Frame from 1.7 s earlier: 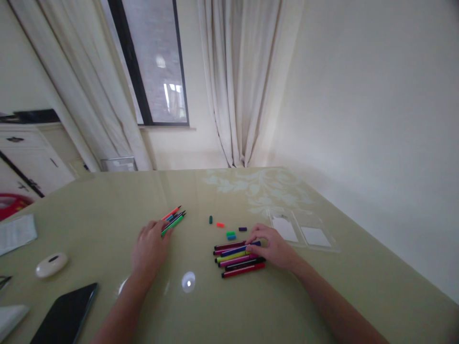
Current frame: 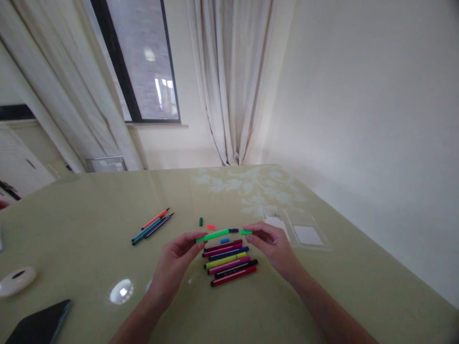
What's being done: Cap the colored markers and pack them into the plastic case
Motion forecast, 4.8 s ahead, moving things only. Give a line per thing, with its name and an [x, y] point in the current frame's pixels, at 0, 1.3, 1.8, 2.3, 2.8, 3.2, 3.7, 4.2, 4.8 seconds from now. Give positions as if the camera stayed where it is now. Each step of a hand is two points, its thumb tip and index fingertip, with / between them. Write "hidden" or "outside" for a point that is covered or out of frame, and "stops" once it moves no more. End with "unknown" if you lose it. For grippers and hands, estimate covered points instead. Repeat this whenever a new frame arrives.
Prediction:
bright green marker: [217, 234] [225, 245] [228, 250] [230, 255] [229, 262] stops
bright green cap: [245, 233] [240, 242] [240, 247] [246, 247] [247, 257] stops
dark purple marker: [159, 226] [159, 226] [159, 226] [162, 223] [171, 227] [189, 223] [204, 233] [210, 237] [222, 244]
dark purple cap: [234, 231] [234, 231] [234, 231] [234, 231] [234, 231] [236, 228] [244, 228] [239, 235] [237, 242]
left hand: [205, 242]/[206, 234] [215, 251]/[217, 244] [220, 257]/[222, 251] [154, 232]/[156, 225] [161, 233]/[161, 235] [183, 229]/[184, 229] [195, 236]/[196, 229] [199, 240]/[201, 234] [210, 249]/[212, 243]
right hand: [247, 237]/[244, 230] [243, 243]/[240, 239] [243, 247]/[240, 243] [239, 250]/[239, 248] [238, 240]/[238, 245] [237, 232]/[234, 237] [246, 232]/[243, 234] [241, 239]/[239, 236] [241, 243]/[237, 241]

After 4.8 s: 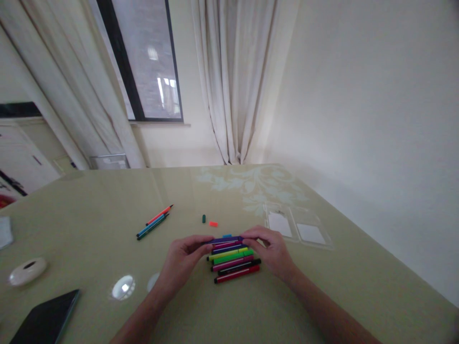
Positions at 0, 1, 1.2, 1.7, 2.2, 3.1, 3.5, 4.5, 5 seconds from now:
dark purple marker: [225, 240] [233, 256] [233, 262] stops
dark purple cap: [240, 238] [250, 262] [245, 279] stops
light blue marker: [151, 226] [151, 226] [151, 226] [151, 226] [151, 226] [151, 226] [149, 226] [208, 230] [214, 235]
light blue cap: [227, 236] [227, 236] [227, 236] [228, 229] [234, 228] [233, 233] [233, 233] [236, 227] [234, 233]
dark green marker: [153, 226] [156, 224] [158, 223] [168, 226] [194, 225] [163, 227] stops
left hand: [213, 245]/[215, 239] [150, 227]/[149, 224] [153, 228]/[153, 228] [164, 228]/[167, 228] [192, 228]/[192, 222] [159, 232]/[161, 229] [142, 228]/[140, 229] [196, 234]/[194, 228] [202, 240]/[200, 236]
right hand: [243, 240]/[240, 238] [241, 242]/[243, 245] [231, 228]/[230, 231] [229, 229]/[227, 230] [229, 230]/[231, 227] [230, 235]/[230, 232] [230, 235]/[230, 233] [234, 231]/[232, 225] [234, 235]/[231, 232]

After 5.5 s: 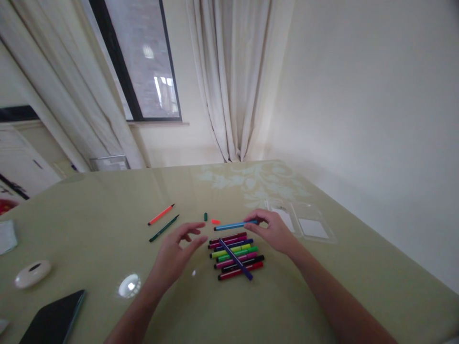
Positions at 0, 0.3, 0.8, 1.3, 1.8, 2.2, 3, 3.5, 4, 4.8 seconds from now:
light blue marker: [234, 226] [225, 231] [223, 236] stops
light blue cap: [251, 223] [241, 226] hidden hidden hidden [238, 231] stops
dark green marker: [164, 228] [164, 228] [167, 226] [176, 220] [176, 217] [204, 221] [218, 229] [217, 227] [216, 228] [223, 231]
dark green cap: [206, 217] [206, 217] [206, 217] [206, 217] [207, 215] [242, 223] [239, 227] [241, 224] [246, 226] [245, 228]
left hand: [203, 236]/[202, 227] [165, 227]/[162, 220] [162, 228]/[163, 227] [175, 223]/[177, 219] [173, 219]/[176, 214] [199, 227]/[198, 221] [206, 233]/[209, 228] [206, 232]/[208, 227] [206, 232]/[207, 227] [209, 235]/[212, 229]
right hand: [244, 225]/[244, 225] [237, 228]/[234, 227] [227, 259]/[233, 249] [223, 235]/[217, 232] [210, 218]/[206, 217] [245, 225]/[244, 224] [241, 231]/[240, 227] [244, 228]/[243, 224] [247, 231]/[254, 232] [242, 232]/[244, 226]

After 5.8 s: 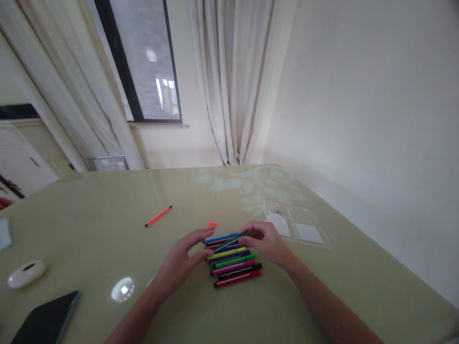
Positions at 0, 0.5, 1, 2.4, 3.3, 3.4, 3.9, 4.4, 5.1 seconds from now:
bright green marker: [233, 262] [233, 262] [233, 262] [233, 262] [233, 262] [233, 262] [233, 262] [233, 262] [235, 242]
light blue marker: [222, 238] [222, 238] [222, 238] [222, 238] [222, 238] [222, 238] [222, 238] [222, 238] [209, 238]
dark green marker: [229, 243] [228, 255] [228, 255] [228, 255] [228, 255] [228, 255] [228, 255] [228, 255] hidden
orange marker: [158, 216] [162, 217] [190, 241] [212, 241] [220, 246] [219, 246] [221, 248] [231, 241] hidden
orange cap: [212, 225] [212, 225] [223, 220] [241, 238] [238, 243] [238, 243] [241, 244] [244, 237] hidden
black marker: [240, 272] [240, 272] [240, 272] [240, 272] [240, 272] [240, 272] [240, 272] [240, 272] [218, 246]
bunch of colored markers: [229, 254] [229, 254] [229, 254] [229, 254] [229, 254] [229, 254] [229, 254] [231, 256] [233, 241]
left hand: [210, 246]/[213, 230] [158, 227]/[156, 224] [180, 228]/[181, 227] [210, 244]/[210, 241] [214, 250]/[214, 245] [214, 251]/[215, 245] [216, 252]/[218, 249] [225, 265]/[222, 235] [236, 247]/[231, 235]
right hand: [238, 240]/[239, 236] [228, 232]/[228, 233] [223, 220]/[225, 221] [239, 241]/[239, 237] [238, 246]/[237, 242] [238, 246]/[238, 243] [239, 248]/[239, 245] [241, 236]/[240, 235] [251, 222]/[249, 223]

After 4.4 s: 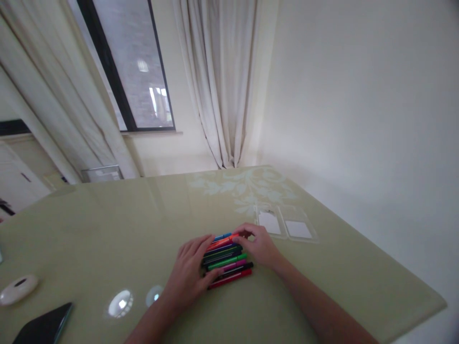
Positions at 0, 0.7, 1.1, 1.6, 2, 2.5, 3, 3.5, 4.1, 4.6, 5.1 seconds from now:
bright green marker: [227, 262] [228, 244] [186, 222] hidden hidden hidden hidden [158, 237] stops
light blue marker: [220, 237] [204, 240] [194, 241] [205, 236] [182, 234] [174, 240] stops
black marker: [233, 271] [212, 248] [204, 239] [208, 232] [187, 230] [187, 231] [186, 232] [228, 239] [221, 229] [209, 242] [209, 243]
bunch of colored markers: [224, 257] [227, 242] [186, 232] [191, 234] [173, 233] [164, 238] [155, 238] stops
clear plastic case: [283, 224] [283, 224] [285, 225] [278, 223] [248, 235] [244, 243] [230, 237] stops
left hand: [219, 266]/[215, 237] [230, 249]/[225, 237] [190, 225]/[186, 226] [209, 236]/[191, 220] [185, 234]/[175, 221] [184, 235]/[181, 228] [184, 234]/[182, 237] [229, 244]/[226, 245] [209, 259]/[207, 235] [211, 262]/[209, 237] [212, 263]/[214, 243]
right hand: [233, 236]/[232, 236] [243, 222]/[241, 224] [256, 217]/[259, 214] [278, 212]/[280, 214] [249, 227]/[247, 225] [241, 236]/[238, 234] [234, 243]/[229, 241] [236, 230]/[235, 227] [225, 211]/[227, 208] [209, 226]/[206, 223] [208, 233]/[206, 228]

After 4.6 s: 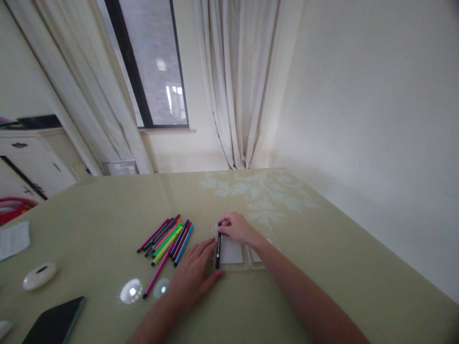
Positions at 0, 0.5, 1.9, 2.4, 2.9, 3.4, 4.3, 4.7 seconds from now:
light blue marker: [184, 245] [184, 245] [199, 243] [215, 235] [221, 246] stops
light blue cap: [191, 229] [191, 229] [208, 229] [220, 217] [221, 229] stops
red marker: [181, 241] [181, 241] [181, 241] [181, 241] [181, 241] [181, 241] [183, 236] [198, 241]
left hand: [220, 269]/[218, 242] [221, 271]/[224, 249] [203, 246]/[201, 244] [215, 258]/[216, 246] [220, 270]/[224, 256] [220, 274]/[224, 259] [180, 241]/[179, 240] [192, 240]/[190, 246]
right hand: [219, 230]/[216, 226] [218, 238]/[216, 231] [209, 221]/[211, 227] [218, 217]/[217, 214] [221, 228]/[218, 225] [222, 233]/[220, 229] [224, 221]/[223, 220] [217, 219]/[218, 221]

